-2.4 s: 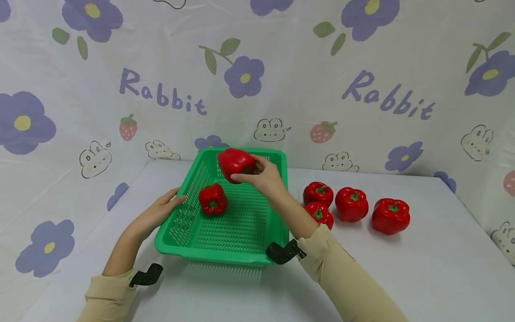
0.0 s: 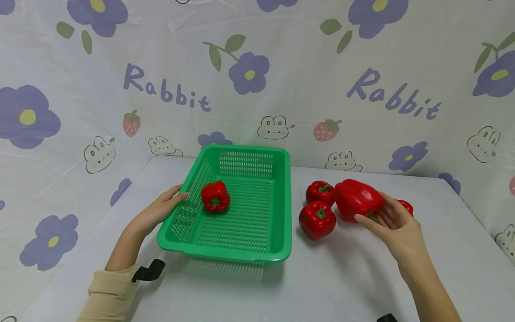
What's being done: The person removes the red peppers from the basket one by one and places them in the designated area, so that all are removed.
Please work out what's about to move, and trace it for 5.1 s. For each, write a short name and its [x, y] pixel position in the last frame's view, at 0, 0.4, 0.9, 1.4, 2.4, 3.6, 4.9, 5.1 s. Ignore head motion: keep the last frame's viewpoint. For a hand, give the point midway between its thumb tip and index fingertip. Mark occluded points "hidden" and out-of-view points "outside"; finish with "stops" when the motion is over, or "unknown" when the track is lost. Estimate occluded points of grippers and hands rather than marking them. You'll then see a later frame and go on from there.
red bell pepper: [357, 199] [360, 216] [358, 227] stops
right hand: [364, 198] [364, 208] [363, 216] [358, 219] [355, 216] [354, 215] [358, 210] [361, 207]

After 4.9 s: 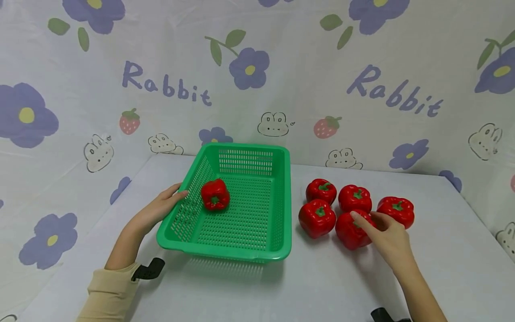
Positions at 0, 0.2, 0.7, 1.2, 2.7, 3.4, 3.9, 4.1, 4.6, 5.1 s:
right hand: [359, 208] [362, 206] [362, 200] [355, 192] [292, 168] [271, 158] [260, 154] [258, 152] [251, 148] [241, 152]

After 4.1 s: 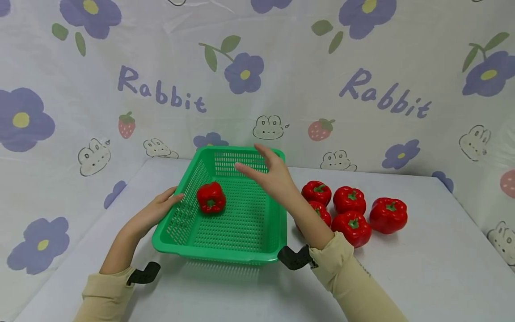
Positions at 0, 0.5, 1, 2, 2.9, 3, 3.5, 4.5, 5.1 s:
right hand: [253, 154] [246, 150] [237, 154] [224, 171] [221, 185] [220, 186] [222, 189] [223, 189] [221, 184]

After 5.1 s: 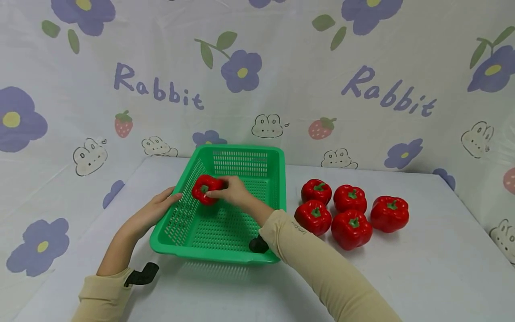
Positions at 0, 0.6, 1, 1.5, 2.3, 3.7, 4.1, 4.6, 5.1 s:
red bell pepper: [207, 190] [207, 182] [214, 173] [224, 169] [263, 173] [390, 212] [407, 232] [398, 242] [396, 242]
right hand: [219, 184] [220, 179] [228, 171] [237, 170] [275, 173] [393, 213] [412, 232] [401, 241] [401, 242]

